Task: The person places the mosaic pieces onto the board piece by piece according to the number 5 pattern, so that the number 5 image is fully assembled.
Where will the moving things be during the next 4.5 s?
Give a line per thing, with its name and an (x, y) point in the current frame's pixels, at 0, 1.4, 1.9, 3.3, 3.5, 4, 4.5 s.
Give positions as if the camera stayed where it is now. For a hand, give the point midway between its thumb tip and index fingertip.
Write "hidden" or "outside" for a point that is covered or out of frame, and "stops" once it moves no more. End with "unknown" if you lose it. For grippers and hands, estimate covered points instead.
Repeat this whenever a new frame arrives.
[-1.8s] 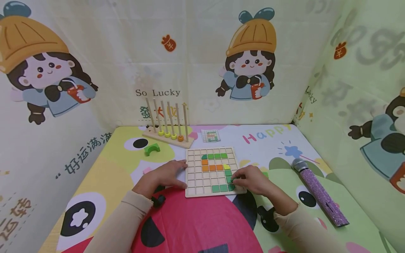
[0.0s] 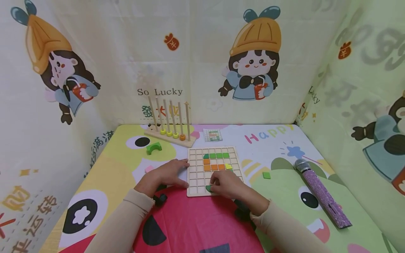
light green square mosaic piece: (266, 175) (266, 174) (268, 175) (219, 177) (213, 178) (209, 180) (208, 181)
right hand: (211, 189) (266, 177) (269, 178) (219, 178) (214, 179) (209, 182) (209, 183)

